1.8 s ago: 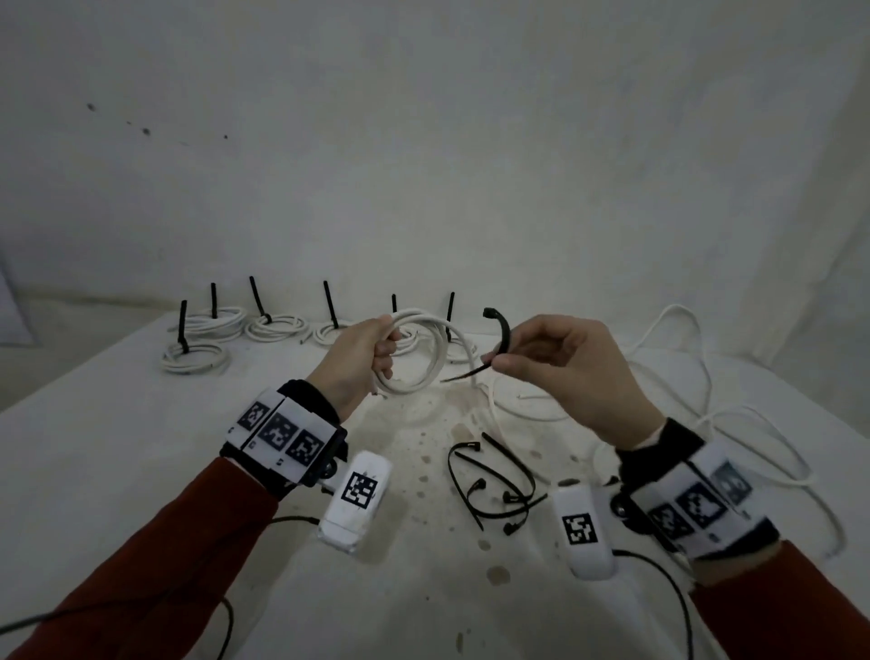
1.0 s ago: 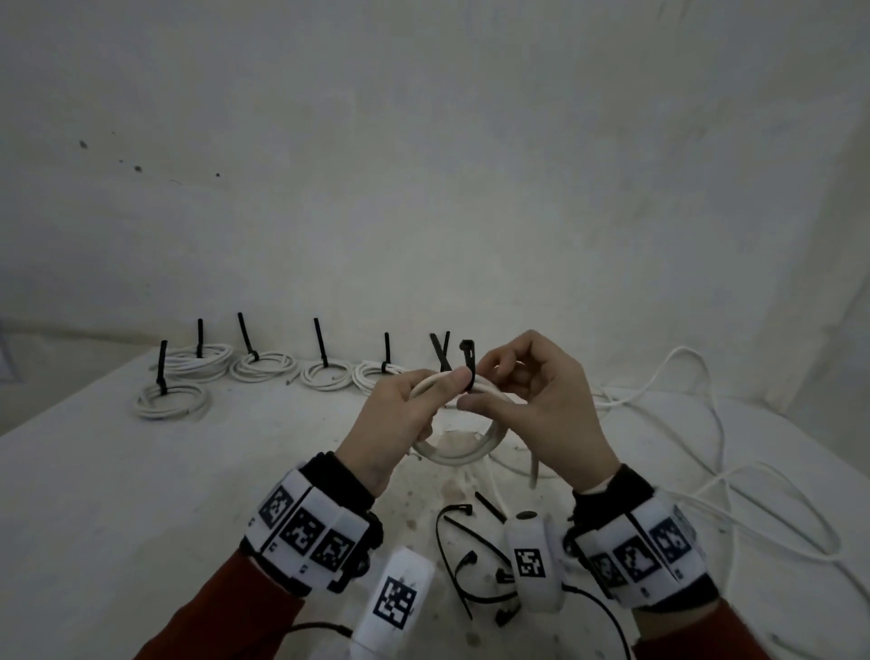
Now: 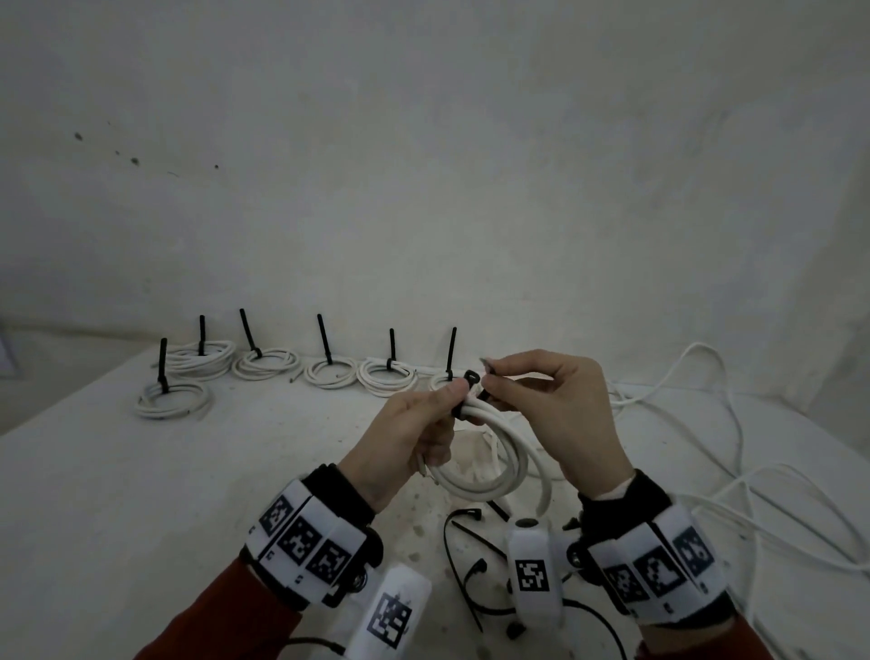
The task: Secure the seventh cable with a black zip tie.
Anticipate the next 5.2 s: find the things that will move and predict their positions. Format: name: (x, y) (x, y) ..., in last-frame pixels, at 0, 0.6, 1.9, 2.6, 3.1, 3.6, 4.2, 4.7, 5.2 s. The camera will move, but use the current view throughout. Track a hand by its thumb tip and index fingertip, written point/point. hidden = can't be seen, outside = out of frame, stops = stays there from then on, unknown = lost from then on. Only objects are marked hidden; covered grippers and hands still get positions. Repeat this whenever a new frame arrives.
small coiled white cable: (481, 450) (487, 449) (427, 384) (396, 370) (404, 382) (415, 388) (422, 410) (431, 397) (441, 398)
black zip tie: (466, 388) (469, 382) (458, 364) (411, 374) (395, 345) (406, 342) (418, 347) (455, 326) (463, 319)
left hand: (469, 381)/(468, 428) (458, 374)/(471, 428) (457, 374)/(447, 353) (407, 350)/(407, 359) (392, 331)/(405, 350) (413, 334)/(430, 354) (419, 348)/(434, 380) (395, 356)/(431, 360) (439, 401)/(429, 363)
right hand: (487, 378)/(489, 369) (486, 378)/(484, 370) (483, 365)/(467, 403) (416, 416)/(415, 430) (469, 391)/(472, 372) (443, 390)/(434, 385) (450, 413)/(452, 434) (466, 405)/(468, 396) (470, 405)/(474, 403)

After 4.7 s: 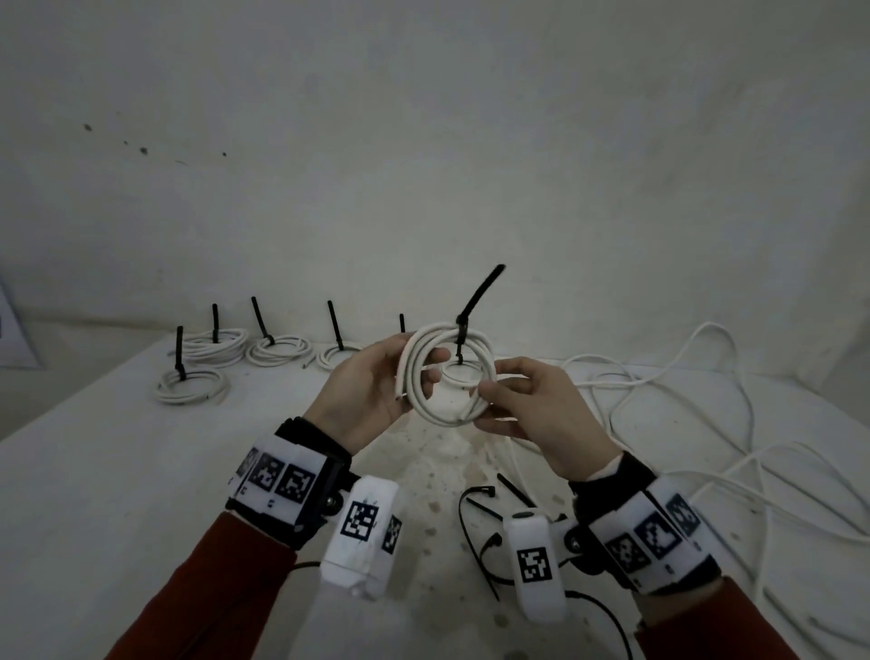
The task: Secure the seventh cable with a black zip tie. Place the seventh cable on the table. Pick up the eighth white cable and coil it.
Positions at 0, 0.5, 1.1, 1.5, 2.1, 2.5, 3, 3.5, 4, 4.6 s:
small coiled white cable: (447, 374) (458, 375) (436, 400) (331, 397) (266, 393) stops
black zip tie: (470, 303) (479, 296) (432, 338) (331, 341) (266, 351) (278, 355) stops
long white cable: (718, 425) (718, 425) (718, 425) (718, 425) (718, 425) (718, 425) (730, 423) (590, 391) (567, 213) (553, 215)
left hand: (408, 338)/(444, 341) (453, 380)/(442, 343) (421, 405)/(407, 376) (318, 405)/(308, 390) (245, 397)/(235, 401) (313, 364)/(305, 361) (493, 429)/(527, 437) (520, 334)/(526, 334) (411, 209)/(409, 220) (473, 249)/(478, 258)
right hand: (479, 384)/(481, 376) (484, 385)/(487, 383) (449, 409)/(466, 397) (358, 413)/(367, 394) (284, 396)/(292, 387) (343, 394)/(360, 388) (548, 490)/(564, 485) (573, 382)/(562, 416) (665, 285)/(693, 336) (607, 236)/(589, 265)

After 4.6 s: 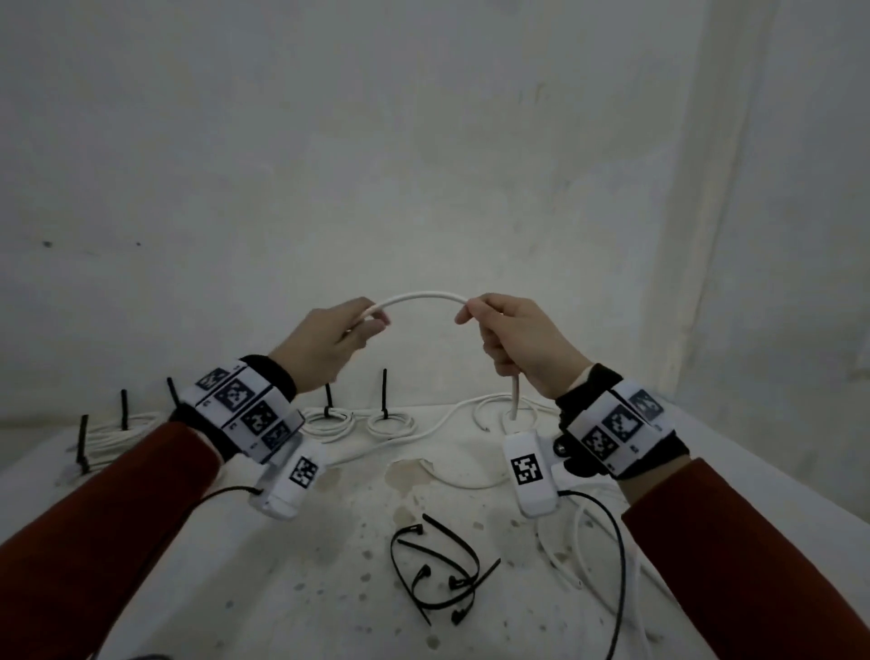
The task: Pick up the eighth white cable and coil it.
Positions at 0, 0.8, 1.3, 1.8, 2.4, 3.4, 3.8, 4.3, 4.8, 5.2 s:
long white cable: (421, 294) (448, 227) (501, 378) (469, 377) (476, 358) (625, 267) (573, 316) (570, 326) (679, 244) (740, 209)
left hand: (377, 318)/(382, 324) (332, 305)/(345, 320) (409, 402)/(414, 397) (450, 367)/(457, 333) (468, 328)/(459, 354) (508, 363)/(546, 348) (528, 311)/(524, 307) (548, 279)/(553, 309) (500, 286)/(502, 309) (482, 292)/(482, 308)
right hand: (472, 301)/(462, 323) (543, 285)/(511, 256) (514, 326)/(502, 320) (462, 369)/(464, 432) (472, 344)/(462, 377) (642, 218)/(631, 215) (569, 303)/(555, 350) (615, 267)/(615, 332) (753, 200)/(757, 243) (836, 189)/(838, 205)

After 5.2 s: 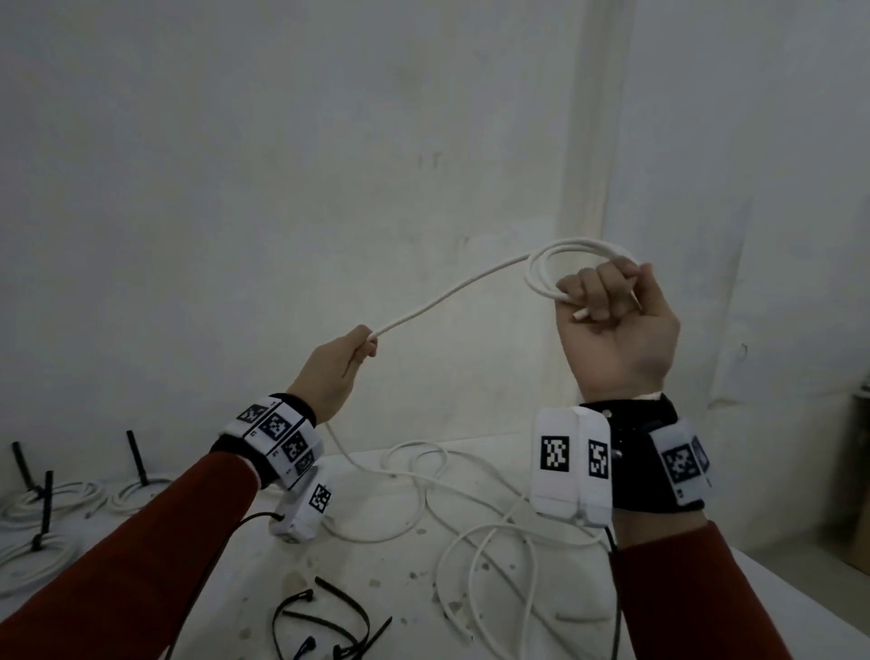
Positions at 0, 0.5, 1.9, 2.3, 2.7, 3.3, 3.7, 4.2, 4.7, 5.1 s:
long white cable: (571, 275) (499, 289) (480, 325) (534, 311) (496, 360) (374, 489) (366, 367) (316, 325) (333, 413) (393, 340)
left hand: (370, 342)/(372, 357) (399, 372)/(398, 369) (373, 349)/(381, 364) (343, 341)/(350, 363) (301, 278)/(314, 297) (293, 270)/(303, 294) (135, 278)/(155, 292) (65, 296)/(89, 305) (32, 299)/(52, 320) (151, 391)/(173, 380)
right hand: (633, 263)/(629, 276) (499, 257)/(490, 273) (524, 286)/(516, 328) (581, 291)/(579, 317) (532, 314)/(513, 354) (355, 533)/(394, 528) (352, 358)/(352, 381) (313, 313)/(308, 328) (340, 353)/(341, 423) (437, 289)/(426, 338)

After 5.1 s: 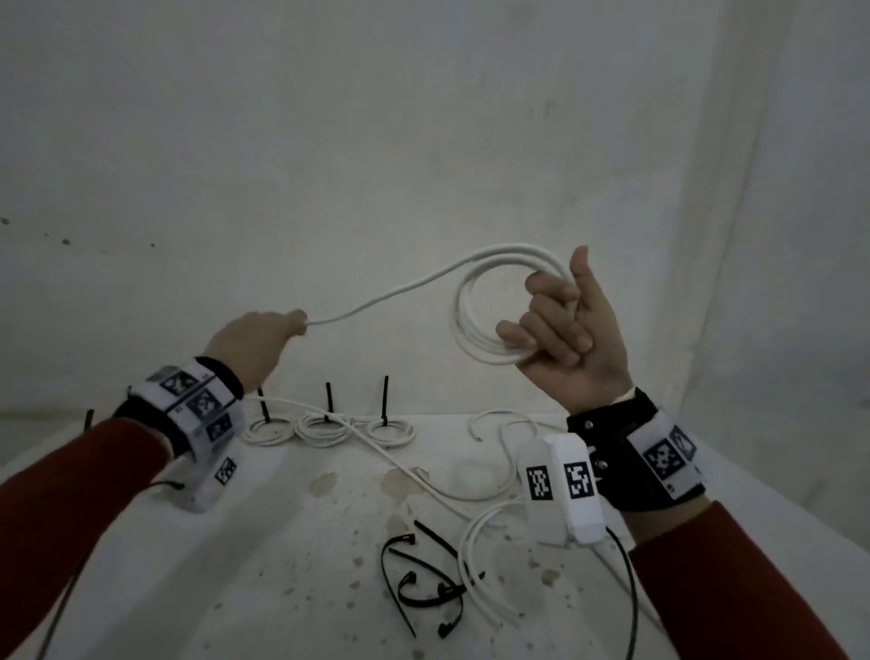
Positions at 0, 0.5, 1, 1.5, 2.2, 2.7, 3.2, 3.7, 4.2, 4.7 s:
long white cable: (508, 302) (500, 293) (397, 348) (481, 272) (567, 314) (604, 235) (574, 208) (439, 278) (442, 323) (541, 272)
left hand: (281, 340)/(298, 332) (332, 387)/(381, 363) (361, 331)/(367, 323) (323, 290)/(351, 258) (297, 232)/(310, 244) (350, 242)/(364, 254) (375, 295)/(398, 290) (367, 280)/(365, 276) (290, 284)/(337, 238) (268, 393)/(330, 343)
right hand: (570, 247)/(560, 298) (530, 247)/(513, 258) (394, 316)/(396, 380) (549, 225)/(522, 276) (624, 244)/(617, 301) (670, 204)/(656, 224) (623, 162)/(594, 173) (405, 289)/(411, 312) (473, 266)/(468, 332) (577, 227)/(561, 238)

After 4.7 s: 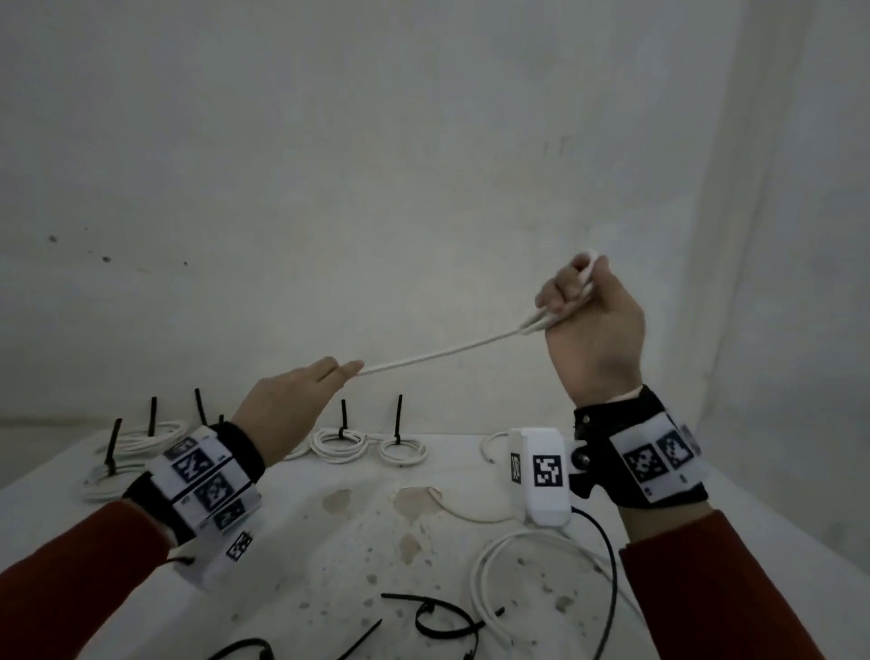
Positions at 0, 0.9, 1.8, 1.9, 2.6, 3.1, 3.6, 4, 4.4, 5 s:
long white cable: (560, 299) (417, 440) (395, 410) (393, 413) (401, 416) (340, 315) (342, 382) (364, 429) (346, 425) (351, 421)
left hand: (293, 407)/(354, 361) (340, 350)/(349, 361) (379, 369)/(380, 391) (386, 364)/(380, 393) (397, 354)/(390, 392) (293, 280)/(312, 309) (307, 343)/(313, 371) (337, 383)/(335, 413) (311, 380)/(315, 406) (319, 372)/(320, 400)
right hand: (596, 258)/(580, 268) (450, 357)/(441, 438) (397, 364)/(398, 376) (404, 355)/(402, 383) (423, 324)/(414, 371) (366, 441)/(347, 452) (436, 398)/(426, 410) (399, 416)/(389, 424) (387, 428)/(376, 422) (394, 416)/(361, 426)

